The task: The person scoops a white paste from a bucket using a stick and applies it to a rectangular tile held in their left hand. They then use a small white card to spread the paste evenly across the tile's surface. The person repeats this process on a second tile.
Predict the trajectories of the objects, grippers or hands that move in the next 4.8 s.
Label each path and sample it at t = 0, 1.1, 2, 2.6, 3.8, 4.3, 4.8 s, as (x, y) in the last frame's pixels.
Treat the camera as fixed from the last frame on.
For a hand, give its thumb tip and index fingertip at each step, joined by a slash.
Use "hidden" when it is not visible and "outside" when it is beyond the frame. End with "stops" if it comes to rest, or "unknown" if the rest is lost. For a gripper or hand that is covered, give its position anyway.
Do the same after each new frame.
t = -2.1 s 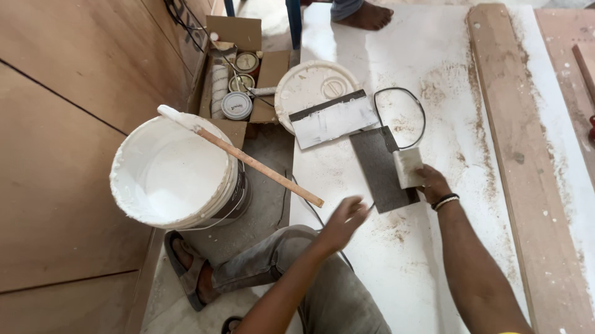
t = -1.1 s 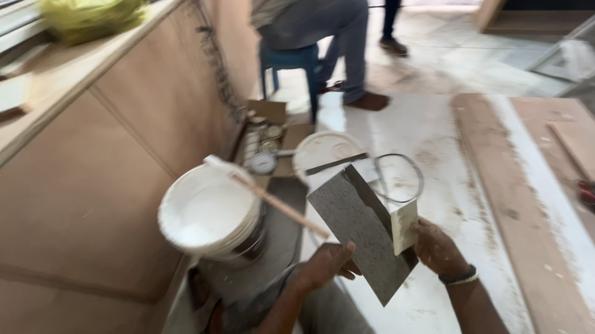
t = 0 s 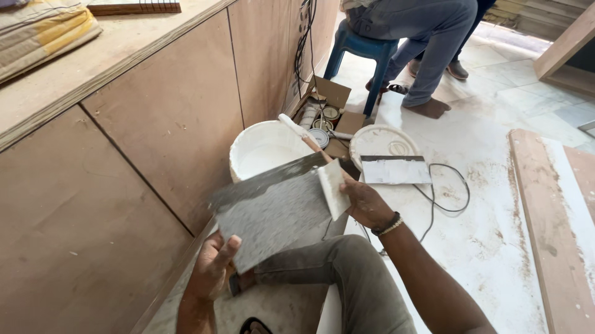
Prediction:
grey rectangular laminate tile: (274, 210) (220, 177) (217, 175) (213, 171) (218, 171) (229, 172) (258, 180)
small white spreader card: (334, 189) hidden (296, 130) (305, 135) (298, 138) (318, 122) (292, 176)
left hand: (232, 240)/(247, 228) (216, 211)/(215, 199) (216, 204)/(218, 201) (210, 204)/(210, 194) (213, 198)/(215, 196) (224, 196)/(231, 195) (239, 208)/(242, 197)
right hand: (342, 184)/(327, 166) (298, 159)/(297, 160) (307, 146)/(305, 142) (315, 136)/(312, 137) (306, 146)/(302, 145) (321, 131)/(321, 126) (306, 175)/(293, 170)

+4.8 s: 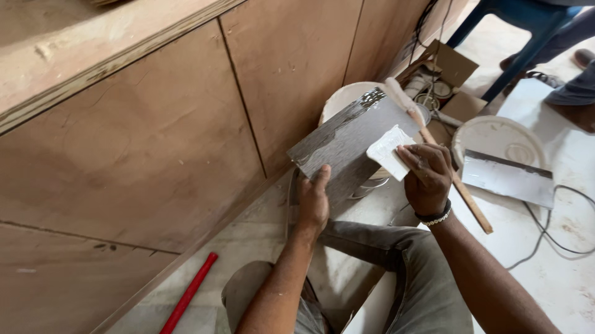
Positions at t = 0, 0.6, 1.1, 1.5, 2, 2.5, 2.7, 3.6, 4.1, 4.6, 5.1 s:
grey rectangular laminate tile: (351, 145) (344, 150) (340, 154) (347, 149) (349, 153) (349, 159) (346, 151) (334, 147) (337, 151) (353, 150) (362, 152)
small white spreader card: (392, 152) (364, 155) (371, 175) (396, 156) (391, 183) (381, 146) (397, 177) (416, 175) (402, 161) (439, 160) (413, 130)
left hand: (325, 167)/(328, 157) (321, 169)/(330, 161) (314, 167)/(322, 160) (318, 166)/(327, 165) (320, 168)/(326, 159) (320, 174)/(327, 165) (312, 169)/(321, 163) (299, 165)/(309, 158) (304, 167)/(312, 156) (319, 177)/(326, 169) (336, 188)/(339, 175)
right hand: (408, 156)/(398, 146) (384, 169)/(369, 156) (387, 186)/(378, 175) (408, 166)/(400, 155) (413, 187)/(399, 179) (402, 155)/(389, 144) (415, 183)/(401, 173) (431, 182)/(420, 169) (418, 173)/(409, 159) (450, 165)/(443, 162) (427, 131)/(418, 137)

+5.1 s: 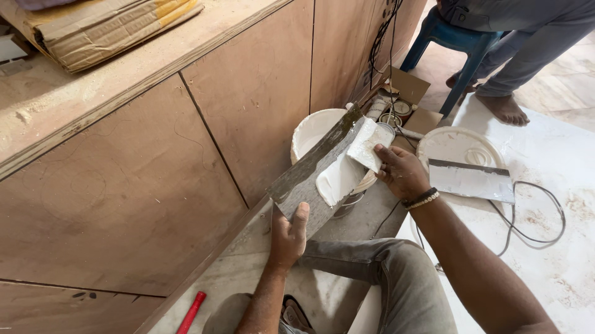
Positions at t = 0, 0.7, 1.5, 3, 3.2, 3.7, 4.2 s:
grey rectangular laminate tile: (324, 170) (311, 168) (320, 179) (303, 169) (301, 172) (304, 175) (311, 171)
small white spreader card: (371, 145) (375, 162) (341, 167) (372, 191) (374, 159) (376, 188) (365, 139)
left hand: (304, 206)/(307, 193) (287, 195)/(299, 200) (283, 197)/(293, 211) (254, 189)/(269, 183) (260, 190)/(270, 199) (259, 190)/(275, 185) (262, 191)/(279, 185)
right hand: (382, 144)/(376, 150) (381, 171)/(377, 163) (354, 171)/(345, 166) (384, 197)/(372, 189) (385, 171)/(374, 161) (388, 196)/(376, 187) (379, 150)/(368, 139)

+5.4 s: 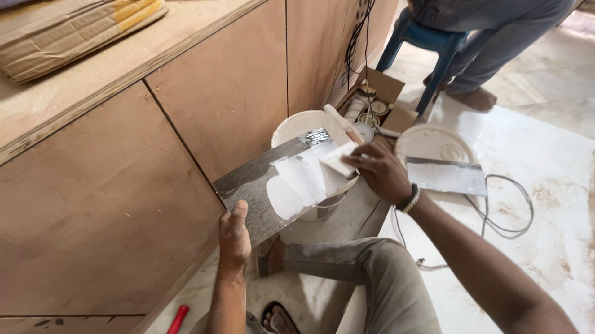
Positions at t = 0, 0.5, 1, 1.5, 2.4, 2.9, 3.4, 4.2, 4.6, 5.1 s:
grey rectangular laminate tile: (284, 185) (287, 173) (290, 174) (284, 183) (307, 183) (312, 191) (308, 186) (292, 184) (275, 180) (269, 170)
small white spreader card: (341, 159) (385, 158) (373, 160) (366, 171) (398, 159) (368, 163) (378, 170) (327, 190) (368, 173) (329, 145)
left hand: (240, 202)/(258, 200) (245, 201)/(260, 213) (243, 200)/(258, 214) (247, 200)/(255, 219) (262, 205)/(263, 232) (262, 204)/(279, 205) (266, 202)/(281, 211) (258, 203)/(270, 218) (245, 201)/(258, 208) (244, 192)/(261, 195)
right hand: (354, 167)/(343, 159) (386, 168)/(386, 166) (380, 157)/(377, 163) (376, 170)/(377, 176) (407, 167)/(409, 159) (381, 168)/(375, 163) (391, 179)/(385, 171) (340, 196)/(330, 189) (366, 187)/(366, 181) (335, 150)/(336, 147)

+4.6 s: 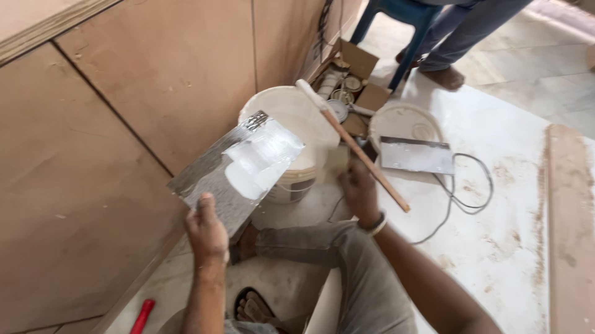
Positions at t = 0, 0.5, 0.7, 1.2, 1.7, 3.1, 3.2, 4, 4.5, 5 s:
grey rectangular laminate tile: (238, 169) (230, 160) (229, 153) (218, 151) (209, 159) (226, 161) (243, 159) (249, 166) (245, 161) (265, 159)
small white spreader card: (340, 160) (299, 127) (295, 134) (288, 124) (322, 91) (325, 102) (326, 100) (264, 177) (291, 210) (317, 190)
left hand: (203, 194)/(221, 201) (202, 186)/(222, 188) (202, 183)/(223, 198) (189, 184)/(210, 185) (182, 190)/(196, 179) (202, 187)/(218, 181) (211, 187)/(229, 182) (216, 190)/(242, 192) (205, 191)/(226, 178) (256, 195)/(265, 194)
right hand: (338, 174)/(338, 168) (305, 132)/(306, 128) (297, 137)/(296, 133) (295, 129)/(296, 124) (331, 104)/(333, 100) (327, 110)/(330, 107) (325, 112)/(328, 107) (282, 185)/(268, 174) (304, 210)/(291, 205) (333, 188)/(324, 185)

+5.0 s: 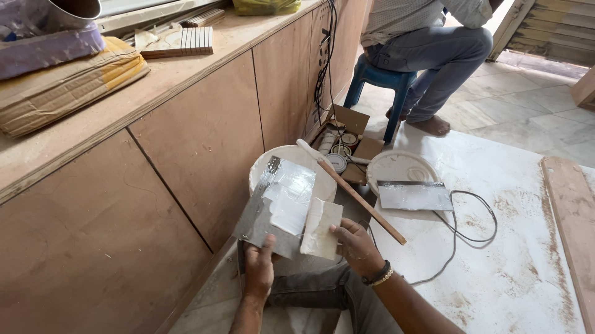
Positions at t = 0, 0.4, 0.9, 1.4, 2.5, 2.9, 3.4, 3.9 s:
grey rectangular laminate tile: (276, 206) (288, 206) (283, 207) (289, 208) (323, 218) (324, 221) (326, 221) (332, 223)
small white spreader card: (322, 228) (333, 225) (329, 250) (333, 241) (368, 221) stops
left hand: (270, 237)/(278, 237) (294, 247)/(296, 244) (288, 244)/(292, 244) (294, 246)/(294, 239) (320, 275)/(308, 286) (321, 269)/(307, 243) (319, 269)/(295, 230) (320, 273)/(298, 225)
right hand: (335, 225)/(327, 224) (343, 220)/(335, 222) (335, 241)/(333, 244) (341, 240)/(332, 235) (376, 219)/(364, 210) stops

